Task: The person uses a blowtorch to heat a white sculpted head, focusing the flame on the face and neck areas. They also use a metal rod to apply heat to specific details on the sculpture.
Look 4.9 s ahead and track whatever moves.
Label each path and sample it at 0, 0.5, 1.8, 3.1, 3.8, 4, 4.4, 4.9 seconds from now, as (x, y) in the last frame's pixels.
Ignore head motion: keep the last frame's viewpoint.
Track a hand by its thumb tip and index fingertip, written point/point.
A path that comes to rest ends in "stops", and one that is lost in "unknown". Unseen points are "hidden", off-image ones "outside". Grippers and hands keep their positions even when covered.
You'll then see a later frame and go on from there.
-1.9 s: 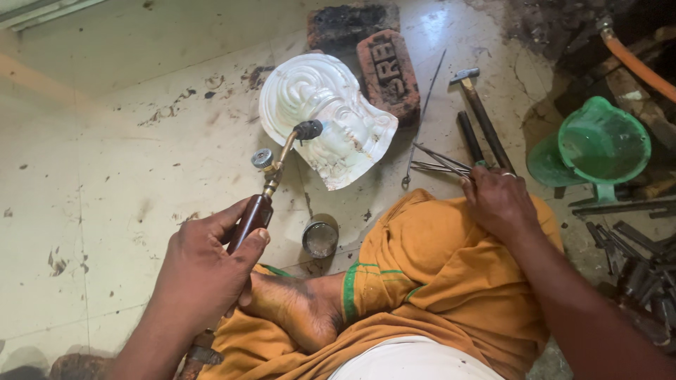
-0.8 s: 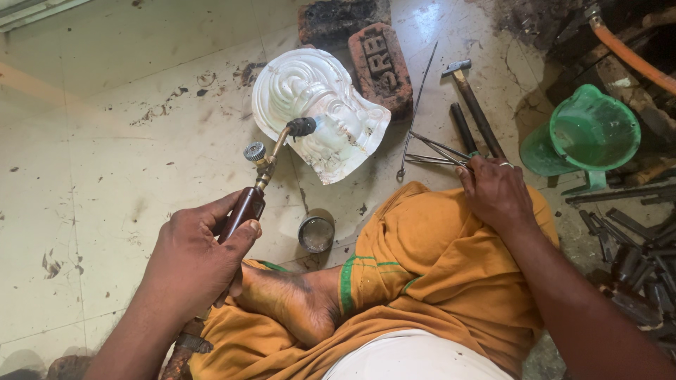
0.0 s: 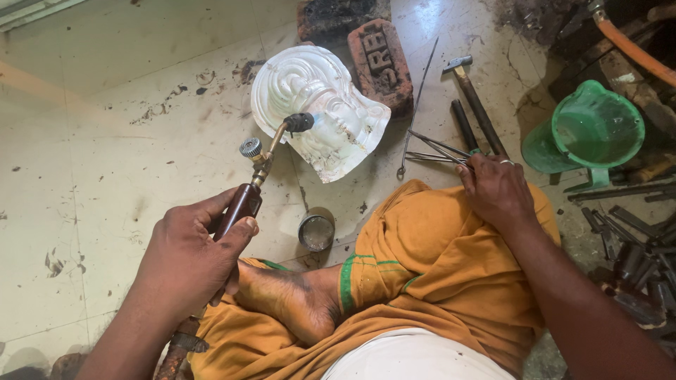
gas blowtorch with brown handle: (251, 188) (252, 186) (279, 146) (292, 124) (282, 124) (282, 123) stops
metal tweezers: (440, 147) (441, 147) (457, 140) (459, 129) stops
left hand: (254, 223)/(253, 200) (254, 220)/(254, 198) (279, 171)/(275, 180) (297, 154)/(284, 172) (285, 154)/(275, 173) stops
right hand: (460, 166)/(474, 172) (459, 166)/(471, 172) (465, 161)/(476, 163) (466, 156)/(469, 153) (458, 154)/(467, 148) stops

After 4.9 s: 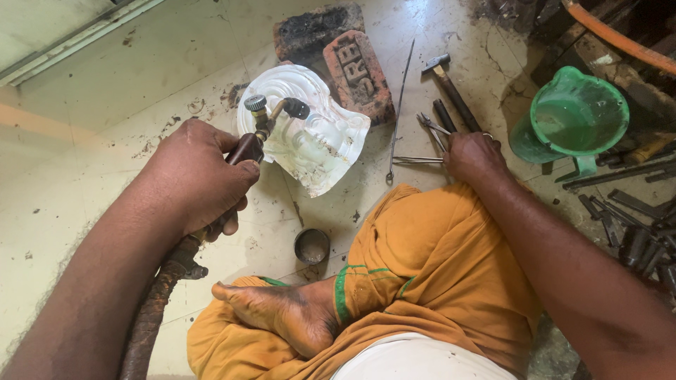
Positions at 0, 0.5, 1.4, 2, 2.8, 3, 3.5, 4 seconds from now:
gas blowtorch with brown handle: (254, 139) (252, 140) (250, 142) (243, 147) (244, 150) (242, 150) (247, 149) (248, 145)
metal tweezers: (438, 128) (437, 128) (468, 146) stops
left hand: (259, 167)/(250, 186) (256, 168)/(248, 185) (256, 170)/(245, 190) (251, 174)/(240, 197) (252, 179)/(239, 200) (250, 176)/(240, 197) (253, 176)/(241, 198) (253, 172)/(243, 195)
right hand: (445, 155)/(454, 147) (445, 155)/(454, 147) (330, 110)/(331, 89) (231, 114)/(238, 103) (233, 122)/(228, 107) (225, 117)/(235, 88) (268, 57)/(281, 39) (429, 104)/(436, 100)

